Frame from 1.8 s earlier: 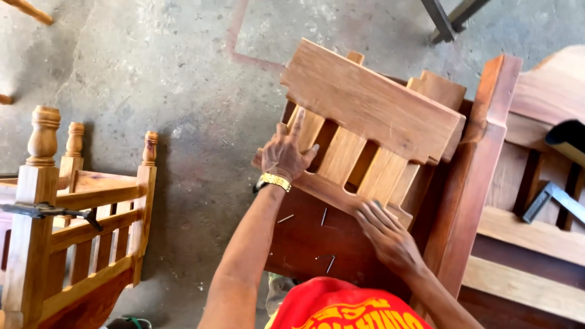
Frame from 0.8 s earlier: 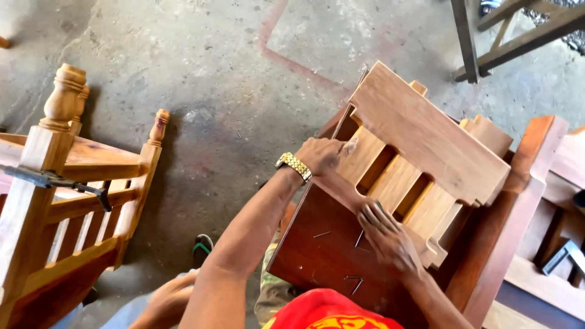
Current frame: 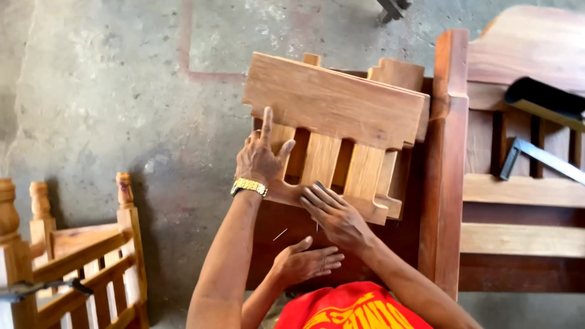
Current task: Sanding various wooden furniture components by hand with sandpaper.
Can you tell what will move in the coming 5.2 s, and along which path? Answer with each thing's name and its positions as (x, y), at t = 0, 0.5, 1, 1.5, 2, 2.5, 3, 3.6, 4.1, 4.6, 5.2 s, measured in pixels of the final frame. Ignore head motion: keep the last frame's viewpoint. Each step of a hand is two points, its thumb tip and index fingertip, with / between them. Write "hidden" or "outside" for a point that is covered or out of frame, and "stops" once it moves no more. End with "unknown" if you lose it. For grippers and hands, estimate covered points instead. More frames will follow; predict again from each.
slatted wooden panel: (329, 135) (324, 137) (332, 144) (340, 137) (343, 147) (343, 146) (329, 144) (337, 143) (340, 144) (321, 144) (321, 186)
folded dark gray sandpaper: (318, 190) (351, 188) hidden hidden hidden hidden (385, 119) (383, 101) (360, 128) (410, 202) (411, 245)
left hand: (293, 144)/(266, 107) (289, 148)/(260, 113) (272, 145)/(256, 120) (262, 157)/(262, 154) (252, 158)/(257, 153) (252, 164)/(257, 159) (297, 162)/(261, 141) (305, 160)/(270, 136) (302, 156)/(262, 135) (255, 187)/(236, 179) (244, 213)/(241, 213)
right hand: (314, 218)/(304, 196) (346, 207)/(340, 188) (322, 193)/(311, 174) (321, 164)/(317, 142) (298, 185)/(279, 168) (289, 160)/(279, 142) (375, 136)/(376, 114) (369, 118)/(366, 97) (354, 147)/(351, 124) (421, 206)/(413, 192) (432, 250)/(419, 239)

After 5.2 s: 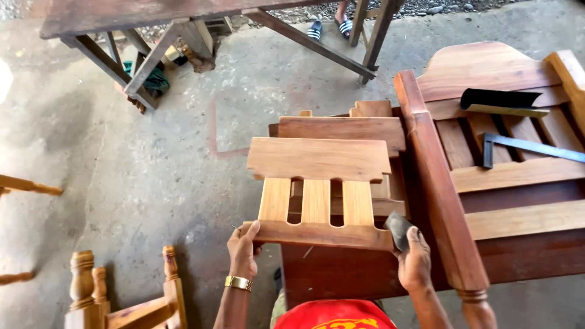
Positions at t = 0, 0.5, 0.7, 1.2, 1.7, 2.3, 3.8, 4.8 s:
slatted wooden panel: (317, 190) (281, 152) (291, 134) (325, 129) (276, 181) (305, 181) (296, 170) (302, 172)
folded dark gray sandpaper: (399, 229) (331, 209) (352, 192) (402, 188) (400, 248) (364, 219) hidden (371, 201)
left hand: (256, 222)/(253, 225) (242, 119)/(232, 117) (280, 98)/(265, 93) (321, 88)/(282, 70) (234, 178)/(227, 166) (265, 179)/(260, 173) (313, 190)/(305, 161) (264, 184)/(254, 181)
right hand: (415, 229)/(404, 223) (357, 213)/(335, 195) (373, 197)/(352, 184) (427, 197)/(408, 179) (417, 247)/(411, 239) (364, 230)/(367, 213) (346, 209)/(348, 191) (368, 211)/(374, 195)

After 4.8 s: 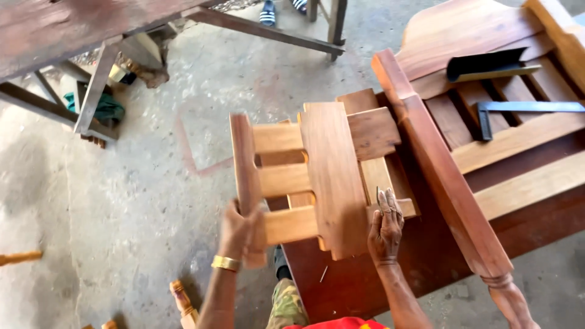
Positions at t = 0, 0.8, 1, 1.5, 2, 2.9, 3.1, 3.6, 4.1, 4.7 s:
slatted wooden panel: (300, 181) (342, 189) (354, 184) (344, 175) (352, 173) (330, 178) (331, 176) (326, 177) stops
folded dark gray sandpaper: (380, 198) (460, 271) (458, 266) (347, 235) (263, 202) (304, 96) hidden hidden hidden hidden
left hand: (262, 204)/(250, 201) (353, 254)/(364, 241) (388, 239)/(390, 228) (343, 230)/(348, 221) (262, 206)/(265, 198) (302, 120)/(310, 100) (269, 167)/(283, 150) (275, 153)/(291, 135) (283, 155)/(296, 139) (294, 169)/(305, 154)
right hand: (379, 210)/(382, 192) (466, 278)/(467, 260) (465, 272)/(464, 256) (355, 226)/(350, 224) (383, 192)/(423, 186) (367, 178)/(402, 166) stops

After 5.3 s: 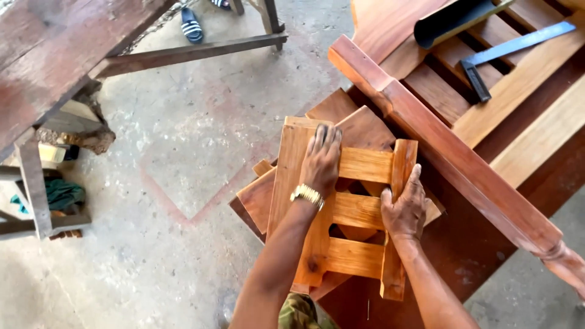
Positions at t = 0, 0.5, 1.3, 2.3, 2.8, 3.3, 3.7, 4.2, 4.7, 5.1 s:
slatted wooden panel: (342, 208) (340, 207) (343, 201) (345, 210) (339, 213) (337, 220) (330, 223) (331, 227) (319, 221) (305, 208)
folded dark gray sandpaper: (325, 135) (327, 132) (308, 142) (306, 148) (305, 152) (324, 140) (325, 144) (337, 246) (302, 206) (290, 223)
left hand: (329, 159)/(334, 135) (328, 165)/(339, 138) (312, 165)/(317, 143) (292, 196)/(292, 169) (310, 170)/(314, 148) (329, 163)/(335, 141) (327, 154)/(336, 142) (296, 220)/(291, 200) (273, 177)/(267, 155) (271, 173)/(267, 152)
right hand: (386, 188)/(420, 163) (384, 186)/(420, 164) (385, 183)/(421, 166) (385, 183)/(423, 167) (380, 188)/(416, 171) (386, 192)/(416, 177) (385, 197)/(411, 184) (333, 240)/(338, 227) (297, 215)/(303, 194) (286, 228)/(291, 209)

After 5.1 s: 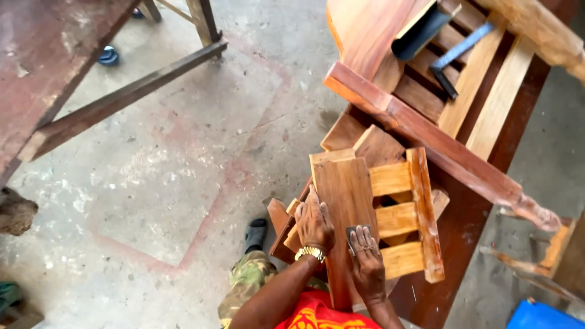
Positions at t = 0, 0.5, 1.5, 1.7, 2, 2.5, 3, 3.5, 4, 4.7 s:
slatted wooden panel: (377, 223) (383, 229) (352, 228) (378, 237) (378, 237) (367, 217) (370, 216) (377, 223) (376, 224) (383, 225)
folded dark gray sandpaper: (356, 239) (355, 253) (398, 259) (378, 249) (325, 239) (330, 265) (358, 263) (360, 274) (345, 266) (370, 252)
left hand: (324, 201)/(310, 182) (325, 170)/(314, 147) (265, 224)/(267, 215) (315, 219)/(313, 206) (331, 227)/(334, 224) (363, 198)/(386, 174) (363, 186)/(383, 181) (368, 187)/(388, 181) (367, 189)/(388, 184) (372, 189)/(393, 184)
right hand: (354, 245)/(353, 227) (348, 264)/(352, 246) (385, 261)/(397, 249) (385, 258)/(396, 259) (325, 239)/(351, 241) (319, 267)/(337, 258) (346, 263)/(369, 257) (347, 269)/(368, 271) (341, 262)/(360, 264) (385, 244)/(402, 242)

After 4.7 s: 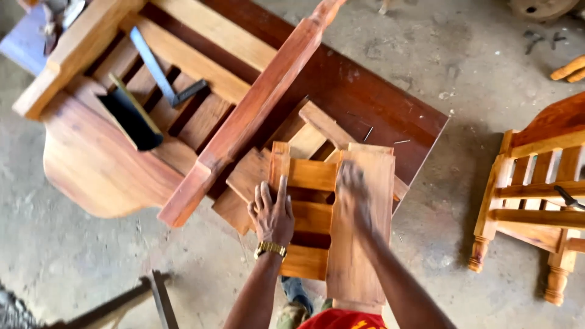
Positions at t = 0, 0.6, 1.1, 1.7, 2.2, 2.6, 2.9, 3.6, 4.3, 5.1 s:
slatted wooden panel: (329, 219) (327, 221) (326, 216) (336, 217) (331, 222) (330, 235) (333, 225) (331, 214) (338, 230) (337, 212)
folded dark gray sandpaper: (354, 196) (343, 172) (363, 186) (389, 205) (377, 221) (378, 238) (382, 278) (349, 278) (301, 260) (276, 252)
left hand: (288, 194)/(282, 173) (288, 197)/(283, 175) (287, 195)/(281, 174) (290, 198)/(281, 176) (271, 279)/(260, 258) (269, 289)/(258, 268) (270, 283)/(260, 262) (272, 278)/(259, 255) (302, 297)/(283, 269) (280, 261)/(260, 240)
right hand: (345, 175)/(344, 158) (336, 185)/(333, 168) (359, 226)/(355, 208) (381, 216)/(379, 198) (369, 239)/(369, 221) (371, 248)/(370, 232) (376, 295)/(373, 278) (346, 290)/(338, 275) (310, 259)/(303, 253) (342, 199)/(343, 192)

